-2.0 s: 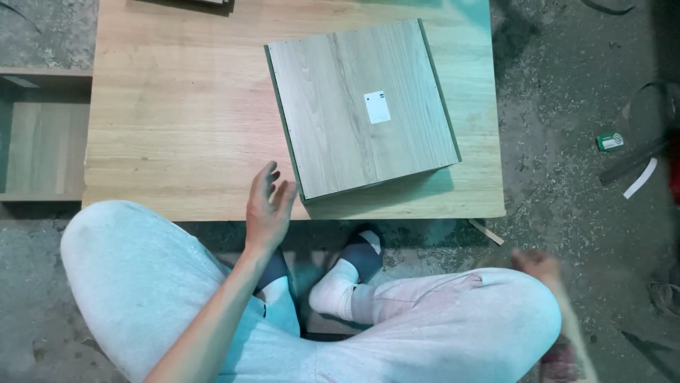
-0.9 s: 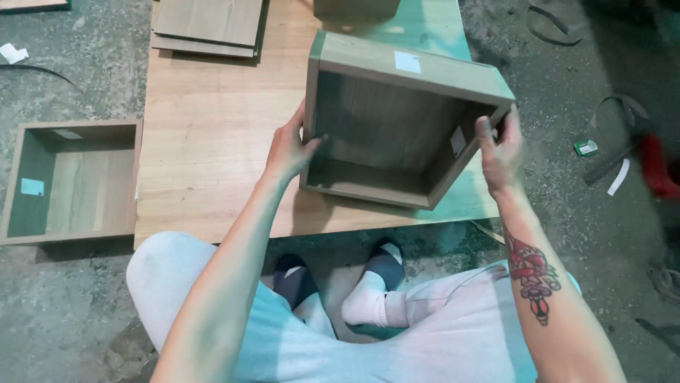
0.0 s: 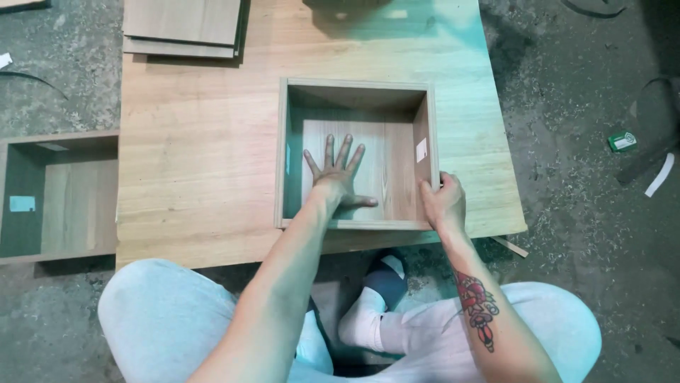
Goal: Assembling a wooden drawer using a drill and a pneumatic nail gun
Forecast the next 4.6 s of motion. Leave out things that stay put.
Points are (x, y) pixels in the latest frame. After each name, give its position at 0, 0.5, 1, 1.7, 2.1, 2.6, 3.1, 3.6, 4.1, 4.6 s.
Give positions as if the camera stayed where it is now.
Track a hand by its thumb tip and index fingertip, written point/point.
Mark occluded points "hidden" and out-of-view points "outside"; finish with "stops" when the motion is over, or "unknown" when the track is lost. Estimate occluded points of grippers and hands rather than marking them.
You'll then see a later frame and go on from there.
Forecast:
square wooden drawer box: (357, 154) (356, 152) (357, 155) (338, 169) stops
left hand: (375, 194)/(369, 142) (342, 173)/(326, 140) (289, 185)/(281, 180) (253, 193)/(258, 195) (252, 252)/(252, 239) (252, 249)/(250, 244) (269, 251)/(247, 242) (265, 253)/(251, 244) (248, 259)/(248, 246) (253, 250)/(254, 244)
right hand: (419, 181)/(428, 183) (414, 183)/(418, 186) (415, 207)/(421, 200) (412, 213)/(413, 213) (404, 213)/(412, 220) stops

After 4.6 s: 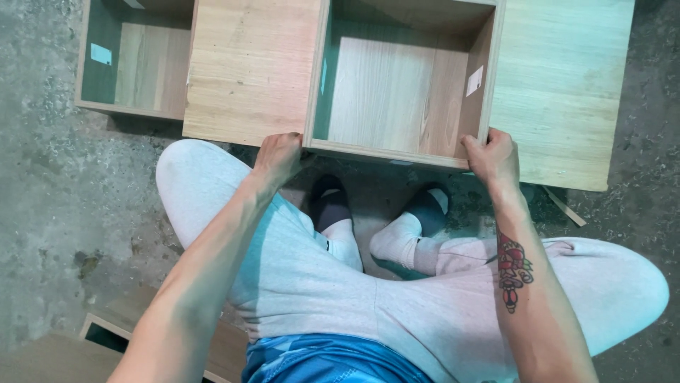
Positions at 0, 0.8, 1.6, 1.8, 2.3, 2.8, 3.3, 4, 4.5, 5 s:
square wooden drawer box: (402, 78) (400, 76) (401, 75) (403, 75) (392, 75) (268, 68) (54, 17) (88, 35) (80, 21) (74, 51)
left hand: (300, 155)/(301, 150) (311, 147)/(328, 134) (332, 142)/(343, 134) (329, 138)/(342, 134) (357, 155)/(359, 145) (275, 123)/(269, 94) (120, 68)/(99, 39) (166, 66)/(159, 59) (147, 82)/(147, 78) (211, 81)/(199, 66)
right hand: (466, 137)/(472, 148) (458, 139)/(467, 151) (455, 131)/(465, 144) (468, 119)/(467, 142) (485, 120)/(470, 146) (479, 140)/(461, 160) (478, 146)/(468, 165) (458, 139)/(453, 158) unknown

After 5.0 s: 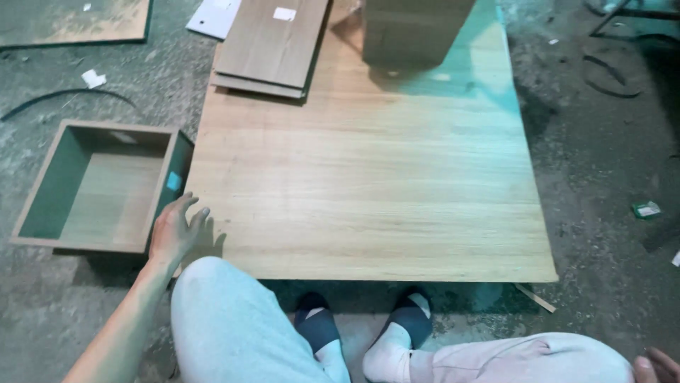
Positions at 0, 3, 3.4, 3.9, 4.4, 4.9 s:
long wooden drawer frame: hidden outside outside (511, 97) (330, 206) (346, 186)
left hand: (207, 213)/(196, 200) (348, 227)/(351, 222) (408, 171)/(398, 154) (445, 109)/(454, 114) (280, 261)/(316, 241) (287, 194)/(292, 204)

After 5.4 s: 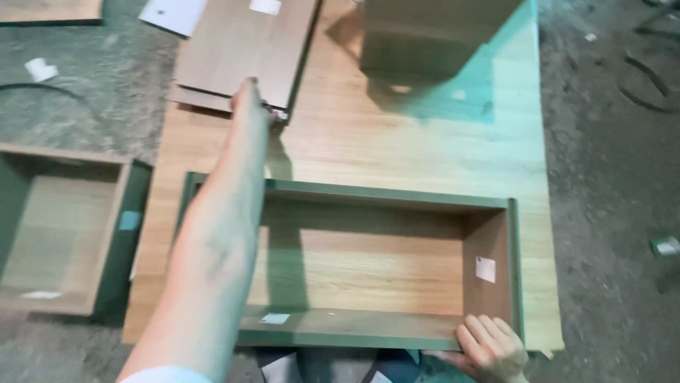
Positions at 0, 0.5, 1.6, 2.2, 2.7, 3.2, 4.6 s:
long wooden drawer frame: (351, 266) (382, 282) outside stops
long thin wood-grain panel: (253, 32) (240, 17) hidden (364, 367) (379, 348) outside hidden
left hand: (256, 81)/(258, 94) (221, 58)/(237, 66) unknown
right hand: (428, 347)/(467, 343) (438, 348)/(478, 344) outside/(607, 280) (592, 332)/(586, 317) (580, 334)/(561, 318) (560, 344)/(560, 324) outside/(648, 374)

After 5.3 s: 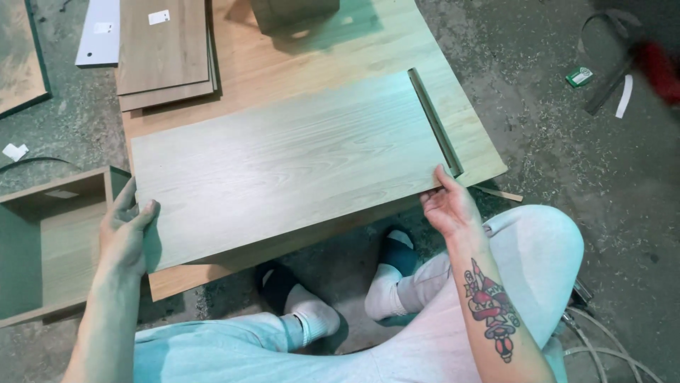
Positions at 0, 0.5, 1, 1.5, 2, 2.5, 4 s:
long thin wood-grain panel: (287, 170) (292, 169) (288, 170) (282, 169) (285, 171) (285, 173) (267, 183)
left hand: (154, 207)/(132, 179) (155, 207)/(143, 185) (151, 206)/(138, 184) (146, 210)/(131, 186) (146, 211)/(134, 188) (148, 212)/(132, 190) (138, 212)/(117, 211)
right hand: (446, 167)/(440, 164) (493, 161)/(483, 154) (465, 141)/(453, 140) (450, 143)/(444, 144) (448, 142)/(442, 143) (449, 142)/(443, 143) (405, 74)/(405, 71)

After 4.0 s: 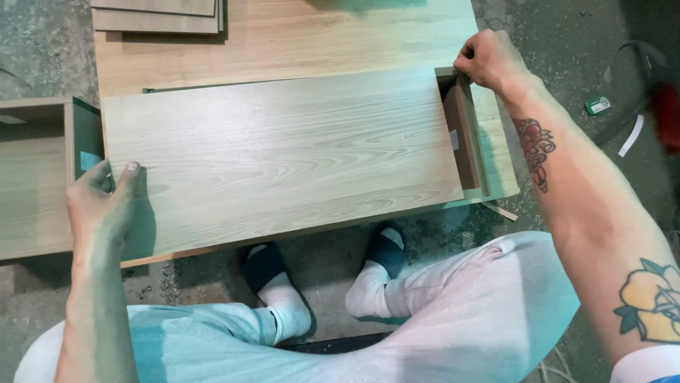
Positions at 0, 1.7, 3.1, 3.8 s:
long thin wood-grain panel: (285, 160) (253, 166) (290, 164) (316, 130)
left hand: (132, 172)/(104, 166) (118, 169)/(92, 164) (154, 173)/(128, 170) (99, 129)/(104, 130)
right hand: (459, 64)/(460, 60) (459, 58)/(461, 66) (464, 82)/(462, 87) (478, 120)/(480, 118)

